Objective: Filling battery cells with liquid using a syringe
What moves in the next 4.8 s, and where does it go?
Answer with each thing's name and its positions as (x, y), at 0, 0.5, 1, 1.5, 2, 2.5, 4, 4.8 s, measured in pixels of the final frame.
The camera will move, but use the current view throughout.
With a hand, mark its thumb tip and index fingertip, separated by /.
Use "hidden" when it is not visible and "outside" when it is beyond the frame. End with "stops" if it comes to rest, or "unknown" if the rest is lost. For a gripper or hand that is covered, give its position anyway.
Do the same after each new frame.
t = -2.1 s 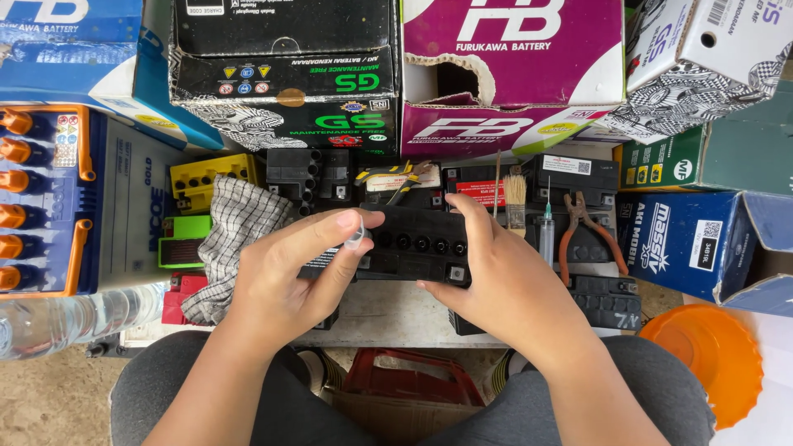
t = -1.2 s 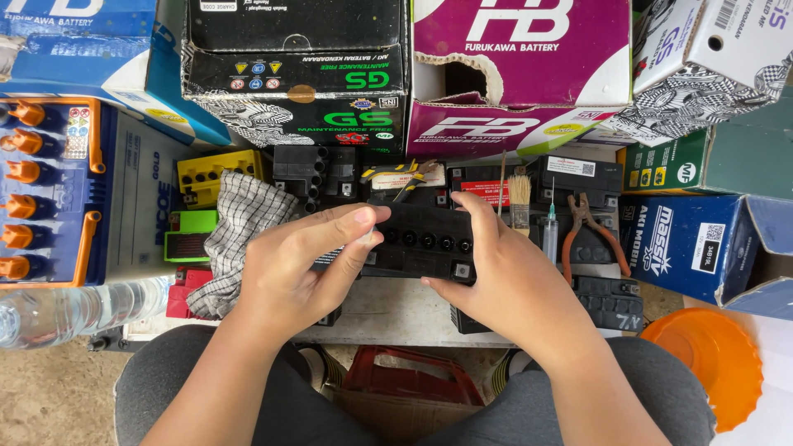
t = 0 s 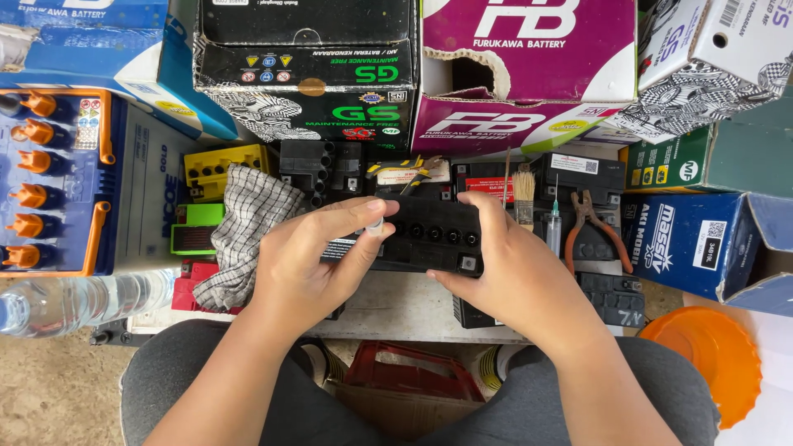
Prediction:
clear plastic syringe without needle: (375, 224) (349, 217) (357, 215) (461, 292) (609, 379) outside hidden hidden
left hand: (384, 232)/(375, 209) (365, 223)/(339, 197) (365, 226)/(332, 205) (450, 330)/(442, 322) (572, 417)/(589, 403) outside (716, 369)/(727, 361) (701, 349)/(705, 341)
right hand: (435, 278)/(465, 199) (436, 277)/(460, 200) (441, 278)/(455, 190) (456, 313)/(478, 240) (631, 368)/(629, 357) (765, 429)/(790, 407) (700, 370)/(711, 367) (677, 356)/(675, 349)

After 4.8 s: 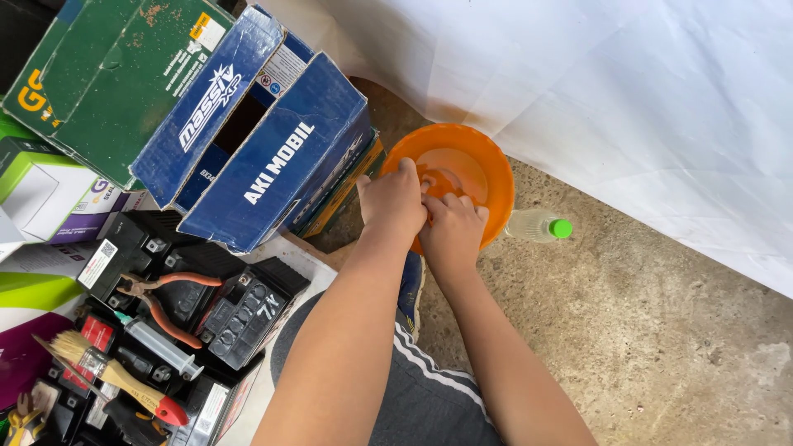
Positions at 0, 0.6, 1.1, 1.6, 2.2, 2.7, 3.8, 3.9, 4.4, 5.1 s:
clear plastic syringe without needle: hidden hidden hidden hidden (418, 254) (223, 349) outside outside outside outside
left hand: (413, 199)/(412, 187) (420, 210)/(409, 195) (416, 217)/(406, 198) (408, 226)/(404, 208) (404, 284)/(373, 227) outside/(118, 383) outside outside outside outside
right hand: (430, 207)/(423, 203) (438, 212)/(426, 199) (429, 204)/(429, 198) (427, 210)/(425, 204) (404, 236)/(404, 227) (223, 356)/(190, 341) outside outside outside outside

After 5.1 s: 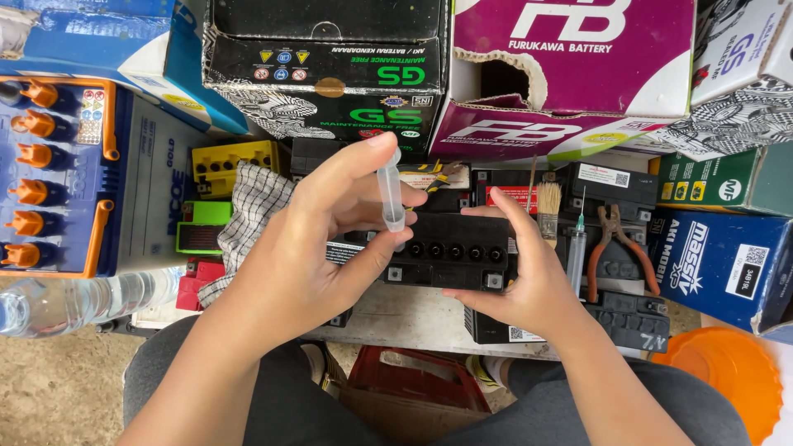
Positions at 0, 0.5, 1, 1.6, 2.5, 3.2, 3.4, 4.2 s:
clear plastic syringe without needle: (392, 196) (397, 209) (399, 205) (401, 207) (394, 212) (394, 217) (395, 218) (399, 222)
left hand: (396, 236)/(383, 143) (401, 244)/(406, 175) (401, 248)/(409, 166) (400, 248)/(397, 150) (400, 240)/(401, 173) (400, 243)/(398, 179) (399, 245)/(399, 178) (402, 244)/(407, 190)

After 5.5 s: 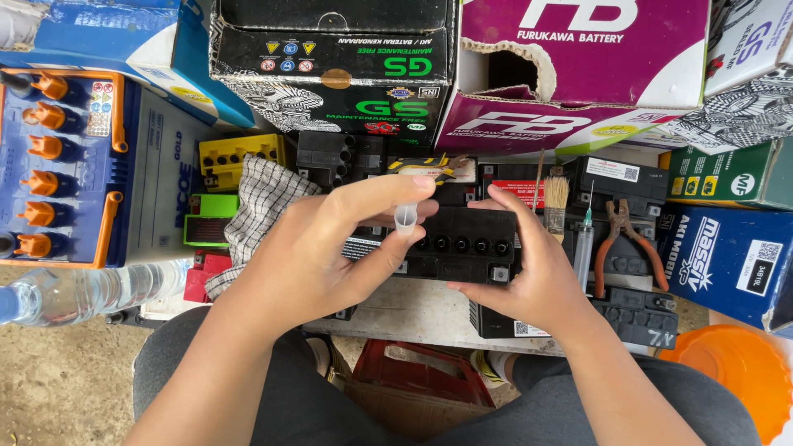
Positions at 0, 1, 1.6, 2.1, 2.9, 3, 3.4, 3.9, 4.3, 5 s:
clear plastic syringe without needle: (405, 217) (395, 216) (401, 223) (401, 227) (400, 238) (401, 240) (398, 231) hidden hidden hidden
left hand: (408, 236)/(420, 181) (406, 234)/(417, 181) (409, 236)/(426, 192) (409, 242)/(424, 196) (409, 245)/(424, 208) (409, 245)/(425, 211) (410, 247)/(422, 202) (403, 249)/(422, 227) (404, 248)/(417, 222) (403, 247)/(414, 224)

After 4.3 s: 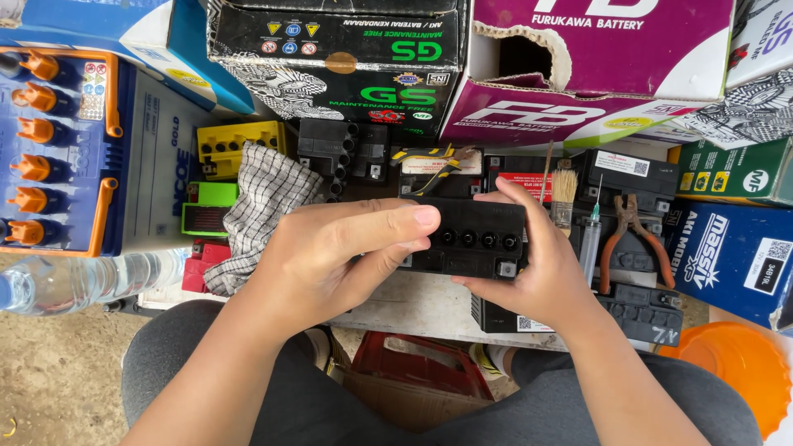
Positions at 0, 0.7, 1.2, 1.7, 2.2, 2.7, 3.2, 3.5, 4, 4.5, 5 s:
clear plastic syringe without needle: hidden hidden hidden hidden (405, 235) (407, 235) (408, 234) (409, 234) (389, 211) (378, 197) (363, 182)
left hand: (410, 242)/(425, 215) (410, 241)/(423, 217) (411, 242)/(423, 220) (409, 240)/(427, 215) (408, 238)/(420, 208) (413, 240)/(422, 215) (416, 243)/(425, 217) (411, 235)/(425, 210) (401, 227)/(394, 178) (395, 216)/(375, 149) (381, 203)/(354, 130)
right hand: (458, 284)/(498, 182) (458, 284)/(498, 181) (458, 283)/(497, 182) (457, 283)/(497, 182) (458, 284)/(497, 183) (458, 285)/(497, 182) (458, 285)/(498, 183) (458, 284)/(497, 182) (459, 285)/(496, 181) (461, 282)/(486, 197) (470, 291)/(495, 216)

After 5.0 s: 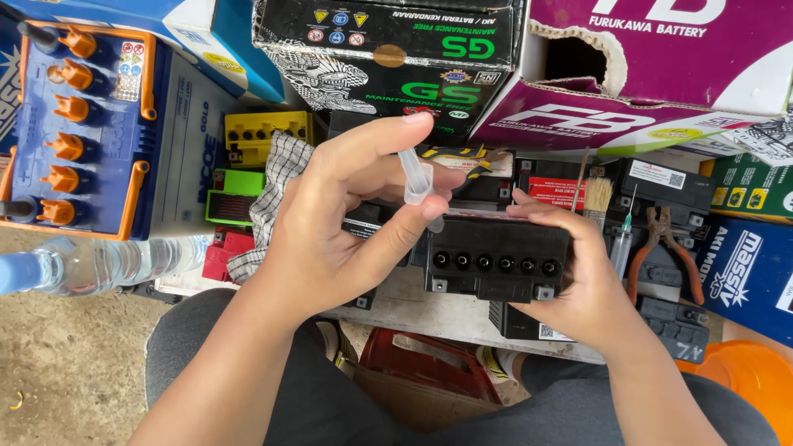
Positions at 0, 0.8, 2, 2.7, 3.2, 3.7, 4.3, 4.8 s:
clear plastic syringe without needle: (419, 181) (434, 199) hidden hidden hidden hidden hidden hidden
left hand: (433, 204)/(417, 127) (447, 222)/(443, 146) (480, 248)/(513, 220) (487, 247)/(516, 219) (487, 257)/(508, 228) (482, 254)/(501, 234) (484, 255)/(499, 227) (483, 254)/(500, 226)
right hand: (500, 296)/(534, 222) (500, 295)/(538, 224) (495, 291)/(535, 206) stops

